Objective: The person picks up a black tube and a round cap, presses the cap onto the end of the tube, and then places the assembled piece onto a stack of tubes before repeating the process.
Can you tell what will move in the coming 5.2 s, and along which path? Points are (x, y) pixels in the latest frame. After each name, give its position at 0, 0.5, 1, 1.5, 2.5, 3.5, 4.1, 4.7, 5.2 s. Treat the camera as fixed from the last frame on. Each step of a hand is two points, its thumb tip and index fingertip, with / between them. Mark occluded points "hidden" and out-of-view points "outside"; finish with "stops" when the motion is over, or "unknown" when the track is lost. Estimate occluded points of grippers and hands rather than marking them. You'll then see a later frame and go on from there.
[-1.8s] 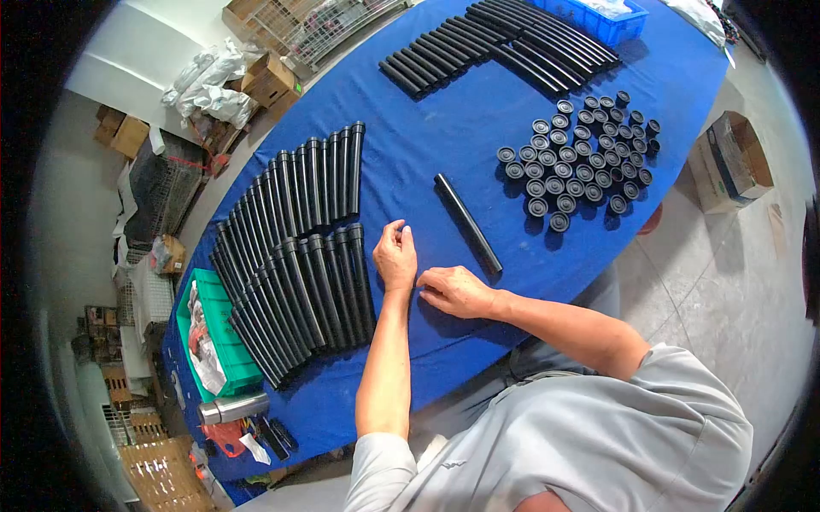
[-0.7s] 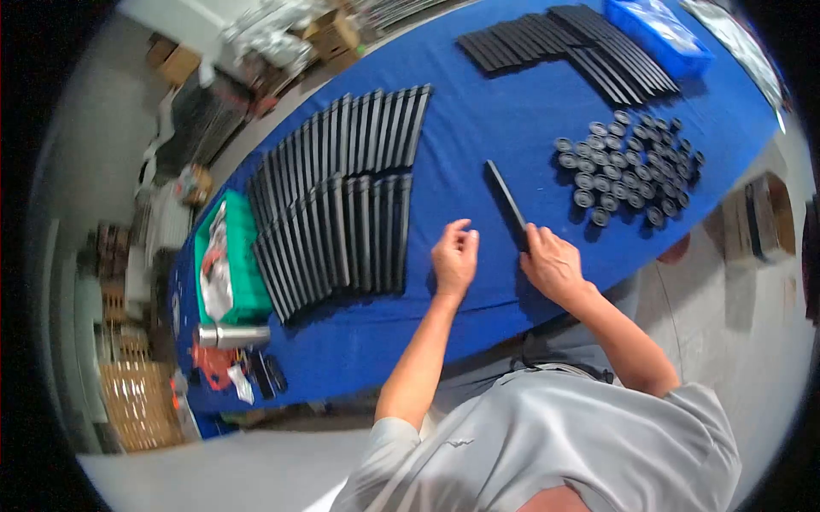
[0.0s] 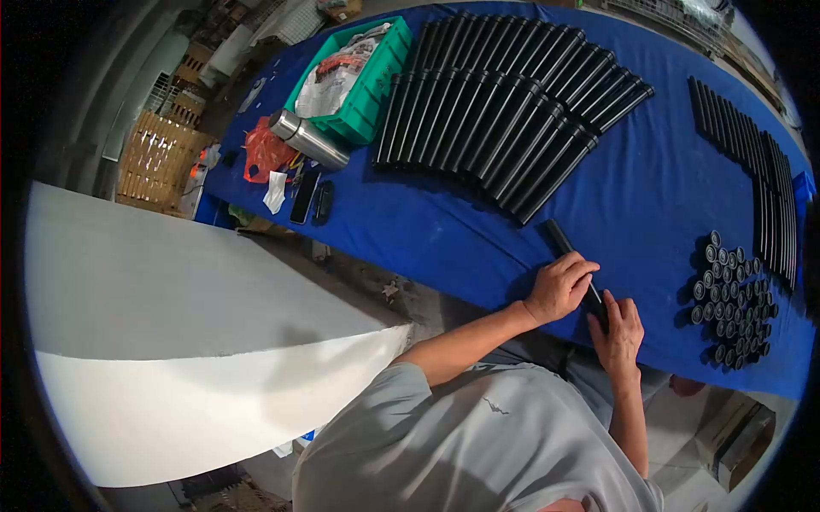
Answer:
black plastic tube: (575, 269) (585, 276) (587, 275) (586, 274) (586, 278) (582, 295) stops
round black cap: (694, 315) (694, 315) (694, 314) (647, 295) (647, 266) stops
left hand: (588, 275)/(595, 265) (592, 284)/(597, 277) (595, 283)/(597, 277) (593, 281)/(597, 276) (584, 285)/(600, 278) (564, 301)/(577, 284) (561, 299)/(572, 282) (560, 306)/(571, 286) (559, 308)/(572, 286)
right hand: (594, 320)/(608, 291) (677, 335)/(694, 319) (687, 320)/(703, 304) (642, 303)/(656, 283) (604, 325)/(619, 306) (594, 317)/(600, 288) (596, 319)/(599, 297) stops

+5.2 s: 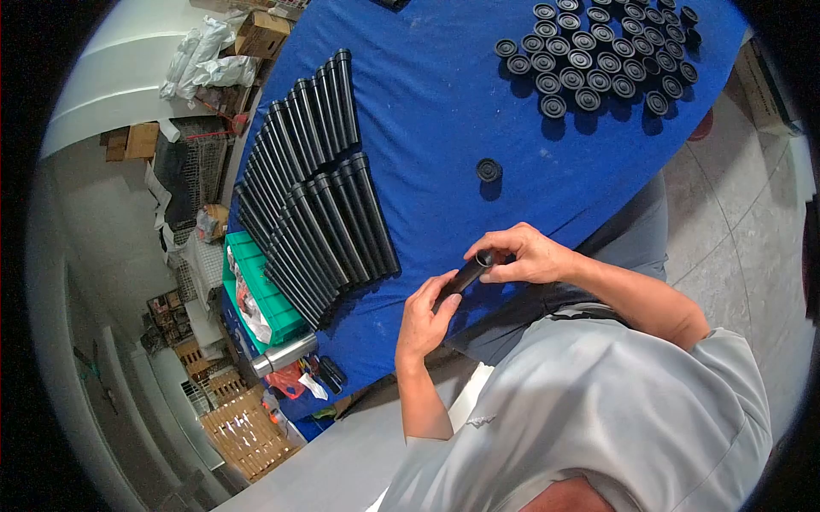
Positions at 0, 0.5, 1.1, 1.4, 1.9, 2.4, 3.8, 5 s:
black plastic tube: (461, 279) (410, 291) (453, 278) (454, 280) (437, 283) (406, 290) (413, 279) (424, 280)
round black cap: (488, 169) (488, 169) (488, 169) (488, 169) (488, 169) (483, 196) (476, 243) (488, 246)
left hand: (463, 300)/(454, 274) (436, 301)/(423, 280) (449, 292)/(433, 286) (456, 288)/(445, 273) (446, 279)/(458, 263) (430, 277)/(425, 256) (438, 267)/(433, 251) (429, 278)/(424, 264)
right hand: (483, 281)/(475, 262) (480, 300)/(462, 263) (481, 284)/(466, 262) (482, 284)/(467, 259) (480, 292)/(484, 261) (491, 211)/(467, 189) (472, 263)/(463, 241) (470, 265)/(468, 245)

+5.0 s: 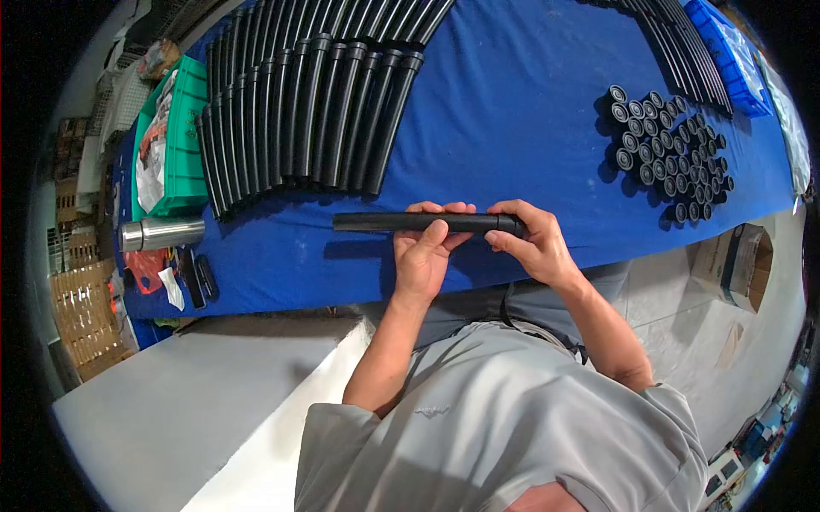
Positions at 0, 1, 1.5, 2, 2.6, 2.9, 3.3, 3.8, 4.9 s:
black plastic tube: (424, 223) (427, 221) (430, 217) (433, 219) (438, 226) (441, 226) (445, 227) (441, 228) (495, 240)
round black cap: (510, 227) (513, 235) (518, 229) (522, 231) (523, 236) (523, 238) (524, 244) (526, 246) (541, 208)
left hand: (439, 224)/(438, 205) (437, 224)/(433, 205) (443, 226)/(435, 202) (439, 225)/(435, 202) (442, 230)/(439, 208) (437, 231)/(435, 211) (434, 233)/(432, 211) (434, 231)/(433, 211) (485, 273)/(490, 233)
right hand: (488, 235)/(490, 214) (495, 239)/(499, 212) (496, 241)/(500, 214) (498, 243)/(501, 218) (500, 246)/(499, 226) (499, 247)/(499, 225) (501, 256)/(502, 225) (502, 258)/(501, 232) (519, 208)/(526, 206)

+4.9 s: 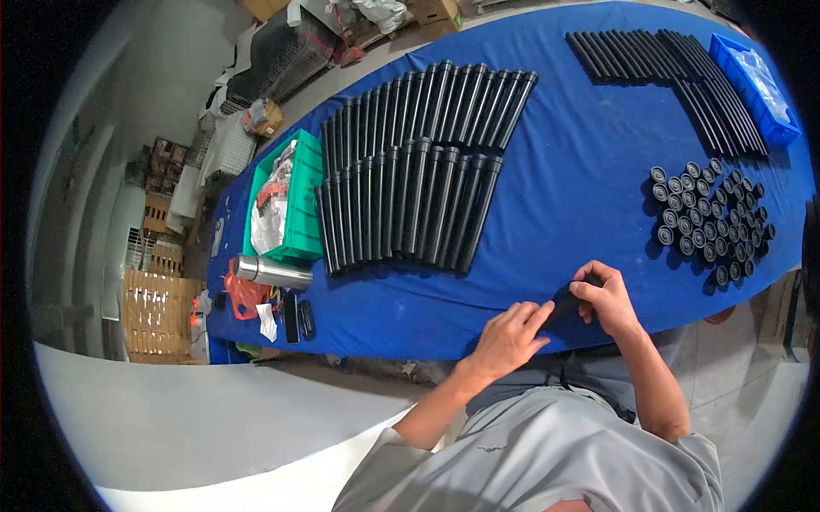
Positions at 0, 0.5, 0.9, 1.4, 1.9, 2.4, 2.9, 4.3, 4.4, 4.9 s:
black plastic tube: (553, 311) (541, 320) (543, 286) (459, 179) (354, 112) (338, 143) (350, 125) (331, 149) stops
round black cap: (591, 284) (585, 299) (587, 257) (480, 129) (359, 81) (340, 112) (355, 98) hidden hidden hidden
left hand: (545, 338)/(549, 305) (534, 338)/(544, 306) (527, 313)/(534, 277) (447, 202)/(438, 174) (359, 115)/(347, 109) (359, 126)/(347, 123) (365, 109)/(342, 107) (566, 176)/(561, 153) (566, 176)/(561, 153) unknown
right hand: (572, 285)/(579, 284) (572, 311)/(566, 294) (569, 260)/(572, 252) (569, 196)/(580, 171) (585, 192)/(590, 181) (584, 192)/(589, 184) (584, 193)/(590, 186) (585, 74)/(593, 56) (584, 73)/(591, 57) (573, 76)/(578, 53)

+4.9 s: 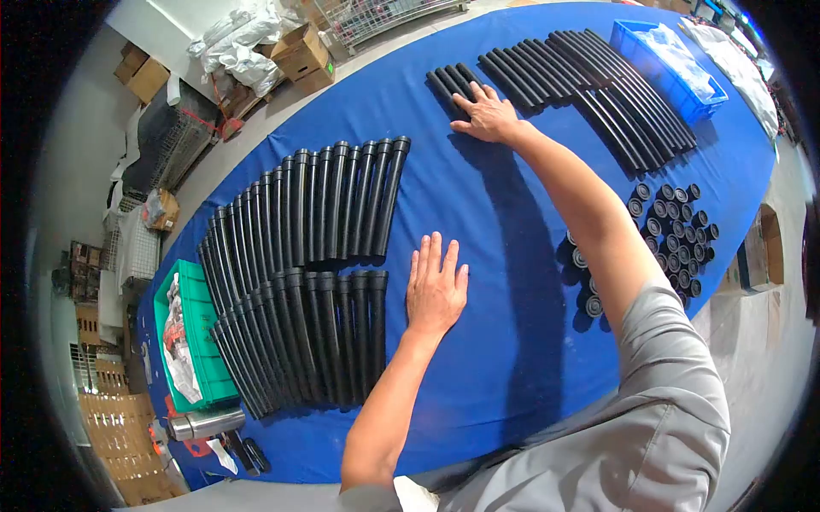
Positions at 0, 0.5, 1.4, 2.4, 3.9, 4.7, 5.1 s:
bunch of black tubes: (464, 92) (463, 101) (486, 224) (494, 310) stops
bunch of black tubes: (515, 76) (515, 76) (515, 76) (515, 76) (495, 80) (487, 93) (489, 125)
black plastic tube: (445, 97) (444, 105) (460, 229) (464, 318) stops
right hand: (452, 127)/(455, 94) (457, 131)/(457, 103) (472, 284)/(477, 242) (498, 124)/(510, 90) (492, 109)/(499, 78) (486, 125)/(488, 100) (483, 166)/(488, 133)

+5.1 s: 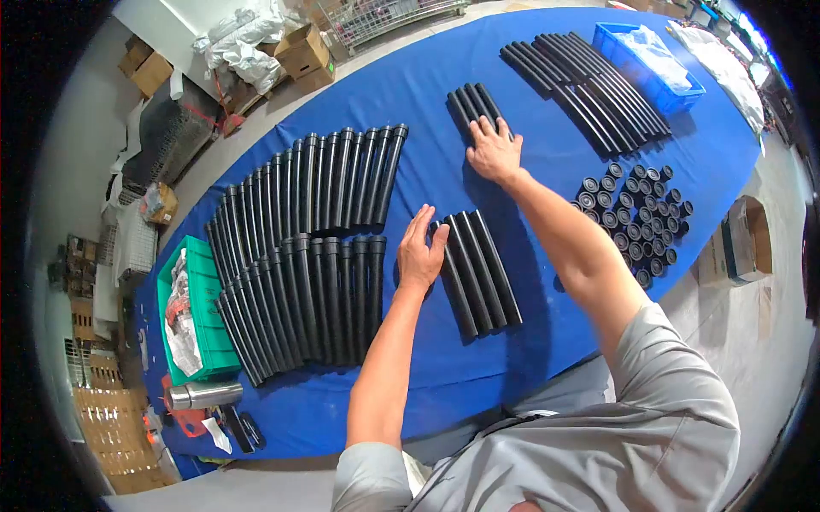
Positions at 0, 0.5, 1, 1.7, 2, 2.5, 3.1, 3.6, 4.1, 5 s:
bunch of black tubes: (480, 270) (485, 273) (465, 282) (465, 275) (485, 266) stops
bunch of black tubes: (478, 115) (486, 162) (492, 189) (512, 266) (522, 256) (535, 259) stops
black plastic tube: (454, 279) (457, 279) (436, 287) (437, 283) (450, 273) (449, 278) (439, 281) (443, 279) (443, 360) (446, 380)
round black cap: (572, 264) (572, 264) (572, 264) (572, 264) (572, 264) (579, 271) (588, 280) (597, 301) stops
left hand: (446, 226)/(430, 208) (515, 279)/(496, 245) (485, 296)/(475, 264) (480, 297)/(475, 269) (499, 284)/(492, 258) (464, 306)/(458, 284) (455, 308)/(439, 294) (462, 306)/(428, 278) (475, 372)/(453, 361) (451, 392)/(446, 373)
right hand: (472, 149)/(476, 121) (479, 205)/(482, 172) (486, 235)/(489, 201) (497, 327)/(507, 295) (521, 312)/(532, 283) (584, 292)/(573, 263) (595, 293)/(592, 271) (604, 322)/(623, 283) (497, 405)/(478, 364) (489, 397)/(468, 375)

